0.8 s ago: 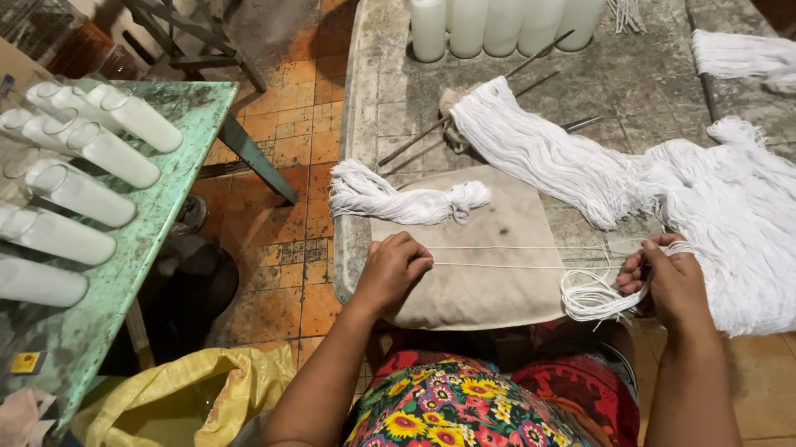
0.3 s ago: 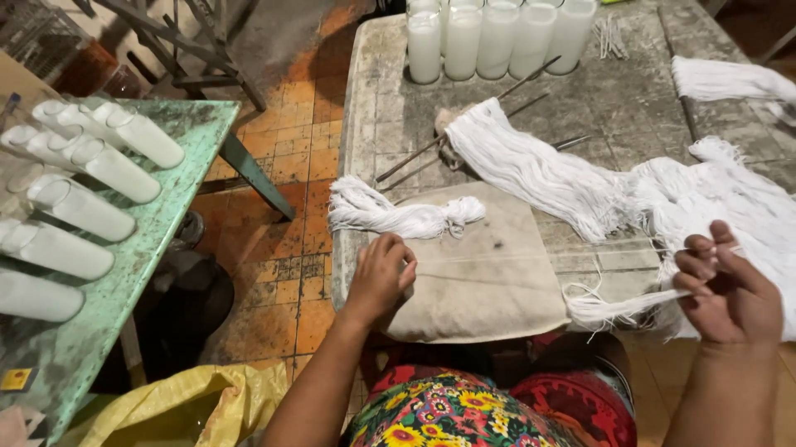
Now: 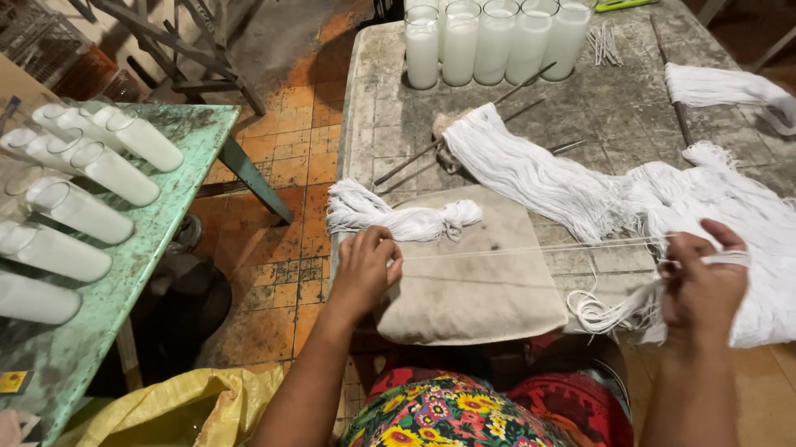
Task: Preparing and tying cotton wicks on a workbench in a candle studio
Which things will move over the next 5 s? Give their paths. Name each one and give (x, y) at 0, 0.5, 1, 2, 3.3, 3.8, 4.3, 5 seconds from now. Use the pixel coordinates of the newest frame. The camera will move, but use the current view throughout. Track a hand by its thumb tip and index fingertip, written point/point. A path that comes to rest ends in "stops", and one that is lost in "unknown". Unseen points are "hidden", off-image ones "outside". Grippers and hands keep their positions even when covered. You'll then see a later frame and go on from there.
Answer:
bunch of looped white cotton wicks: (641, 300) (588, 298) (577, 305) (581, 300) (634, 196) (567, 291) (595, 303) (683, 253)
thin white cotton wick strand: (535, 248) (509, 261) (506, 300) (503, 261) hidden hidden hidden hidden
left hand: (401, 265)/(394, 260) (509, 268)/(511, 244) (516, 292)/(520, 278) (500, 265)/(498, 258) (453, 209)/(452, 211) (449, 208)/(446, 210) (443, 204)/(447, 199) (454, 200)/(462, 194)
right hand: (665, 239)/(702, 225) (504, 264)/(528, 221) (505, 271)/(491, 281) (511, 263)/(512, 259) (591, 188)/(583, 174) (467, 211)/(463, 202) (484, 210)/(480, 217) (660, 197)/(658, 236)

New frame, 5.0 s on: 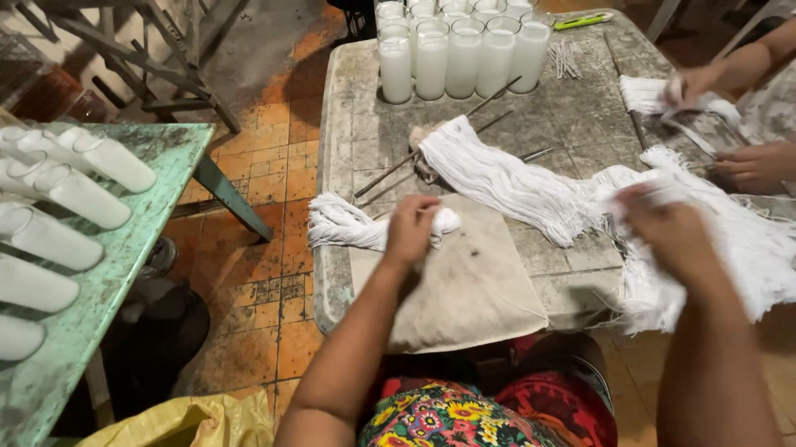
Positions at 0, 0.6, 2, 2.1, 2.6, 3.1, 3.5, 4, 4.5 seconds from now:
bunch of looped white cotton wicks: (647, 248) (584, 304) (598, 299) (598, 298) (639, 247) (531, 290) (541, 279) (516, 271) (531, 272)
left hand: (434, 208)/(441, 201) (406, 262)/(399, 269) (376, 276)/(372, 275) (374, 276)/(369, 273) (384, 268)/(380, 262) (481, 275)/(484, 258) (479, 273)/(476, 269) (468, 261)/(467, 258) (478, 269)/(476, 265)
right hand: (623, 197)/(624, 234) (571, 240)/(570, 241) (578, 245)/(575, 240) (590, 242)/(587, 235) (587, 243)/(601, 216) (490, 270)/(504, 242) (490, 273)/(507, 249) (478, 270)/(479, 272) (488, 264)/(492, 262)

